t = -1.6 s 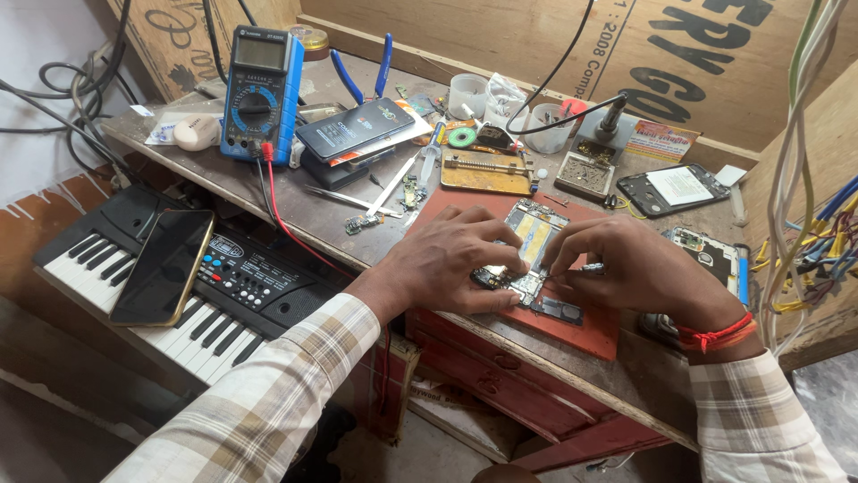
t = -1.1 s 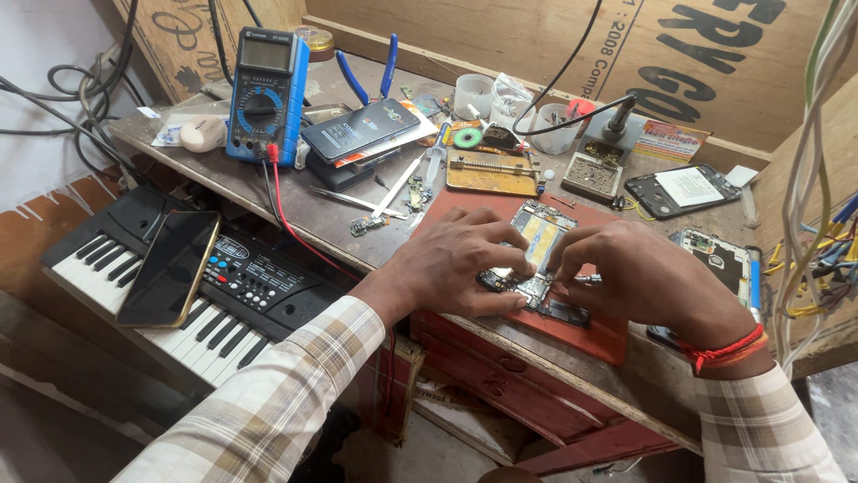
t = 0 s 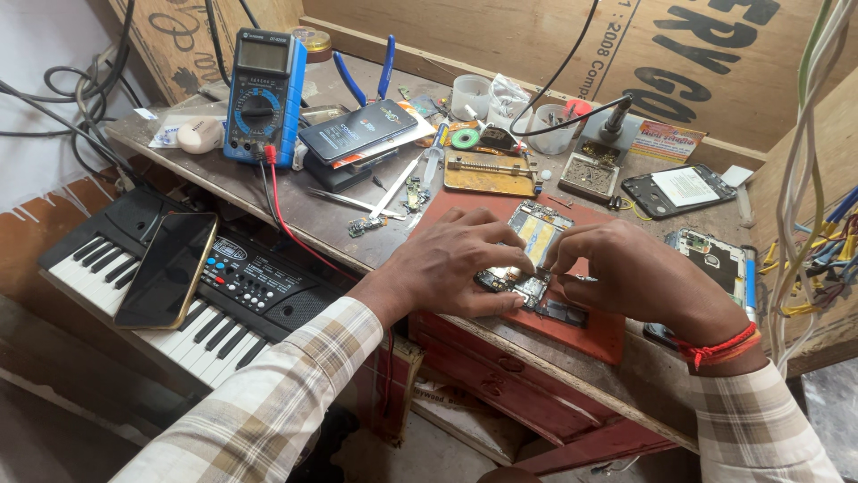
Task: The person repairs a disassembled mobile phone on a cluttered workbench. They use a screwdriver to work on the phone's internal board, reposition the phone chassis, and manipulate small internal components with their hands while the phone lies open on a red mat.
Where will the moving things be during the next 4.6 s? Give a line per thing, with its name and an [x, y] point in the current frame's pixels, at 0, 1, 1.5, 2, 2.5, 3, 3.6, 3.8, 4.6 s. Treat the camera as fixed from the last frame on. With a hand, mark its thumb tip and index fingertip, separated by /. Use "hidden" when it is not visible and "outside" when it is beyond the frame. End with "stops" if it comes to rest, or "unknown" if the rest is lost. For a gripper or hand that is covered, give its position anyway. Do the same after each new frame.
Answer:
silver precision screwdriver with red cap: [585, 279] [612, 249] [609, 219] [594, 172] [554, 145] [548, 163] [531, 184] [526, 178] [513, 190]
left hand: [518, 310]/[523, 277] [520, 306]/[547, 229] [519, 309]/[530, 204] [514, 314]/[526, 207] [508, 296]/[519, 198] [479, 257]/[490, 250] [479, 253]/[492, 253] [483, 253]/[493, 254] [479, 234]/[478, 244]
right hand: [553, 292]/[555, 280] [589, 210]/[573, 209] [628, 242]/[566, 164] [591, 206]/[575, 220] [570, 191]/[553, 95] [551, 213]/[553, 86] [529, 209]/[530, 124] [517, 206]/[529, 121] [503, 199]/[523, 140]

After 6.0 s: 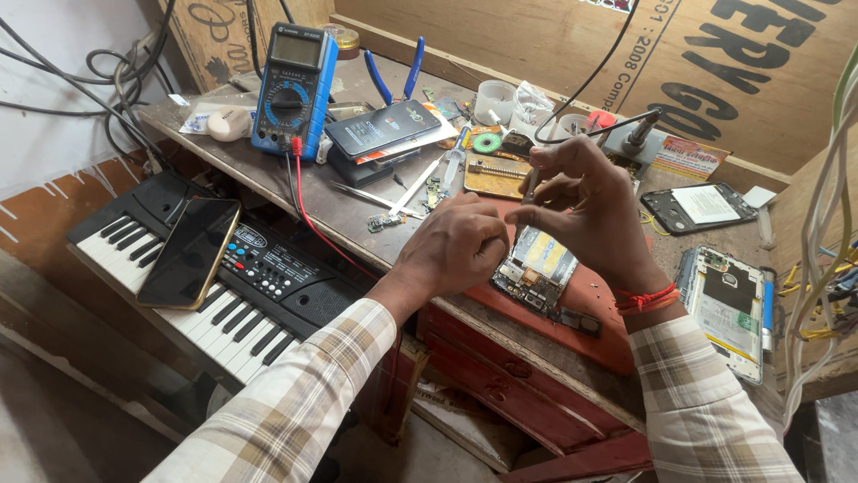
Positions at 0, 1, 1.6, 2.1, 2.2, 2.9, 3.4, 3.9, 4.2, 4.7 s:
right hand: [513, 214]/[539, 165] [518, 206]/[533, 170] [532, 193]/[548, 172] [537, 185]/[544, 164] [534, 189]/[544, 164] [530, 197]/[548, 168] [530, 196]/[544, 165] [526, 196]/[542, 162] [519, 204]/[538, 162] [519, 203]/[533, 155]

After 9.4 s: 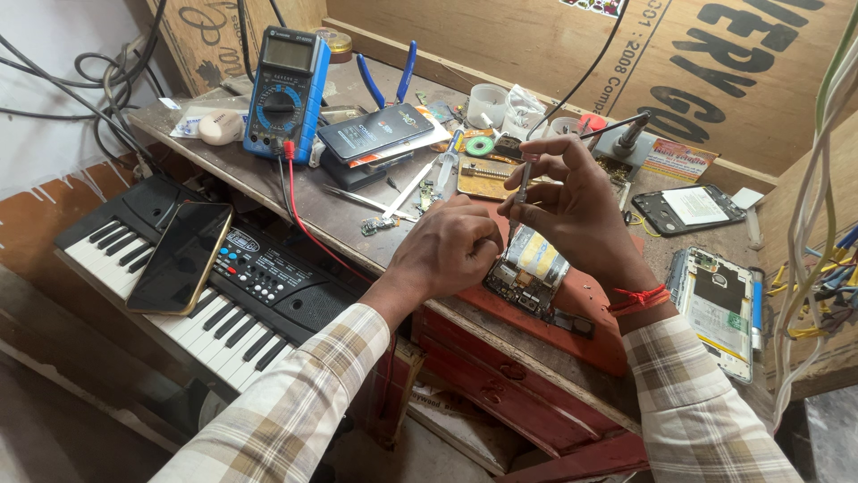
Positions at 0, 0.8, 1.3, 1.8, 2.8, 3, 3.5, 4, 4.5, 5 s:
silver precision screwdriver with red cap: [519, 200] [539, 183] [537, 181] [541, 176] [612, 132] [624, 131] [620, 130] [536, 201] [541, 210] [540, 213]
left hand: [489, 240]/[484, 250] [498, 249]/[501, 242] [490, 249]/[505, 246] [488, 250]/[500, 251] [538, 253]/[531, 249] [569, 277]/[566, 278] [566, 277]/[563, 279] [481, 240]/[487, 243] [503, 287]/[503, 243] [511, 294]/[503, 248]
right hand: [512, 210]/[524, 153] [531, 194]/[550, 135] [531, 184]/[556, 129] [531, 180]/[559, 126] [598, 133]/[665, 86] [615, 130]/[686, 87] [611, 128]/[684, 85] [534, 198]/[542, 137] [536, 210]/[543, 155] [537, 215]/[543, 168]

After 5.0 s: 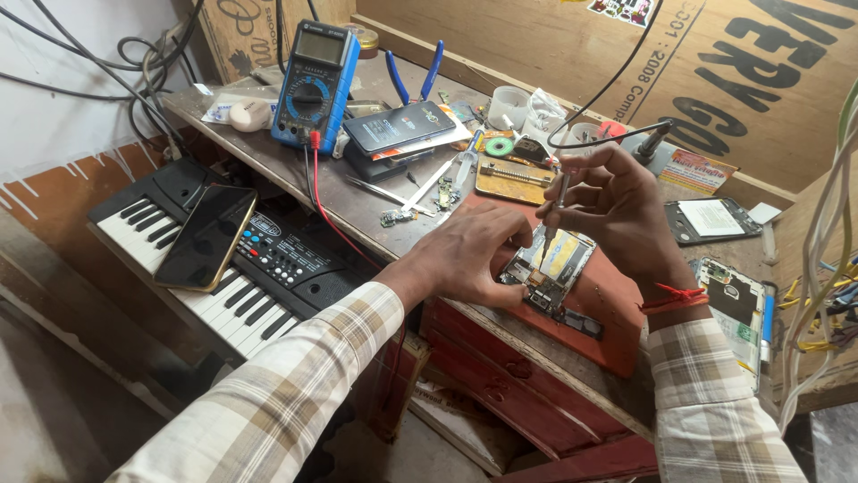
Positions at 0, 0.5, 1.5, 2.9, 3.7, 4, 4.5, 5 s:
right hand: [552, 216]/[561, 170] [549, 217]/[564, 187] [565, 216]/[580, 186] [544, 217]/[567, 176] [558, 222]/[566, 180] [557, 218]/[564, 176] [551, 223]/[563, 177] [549, 220]/[559, 171]

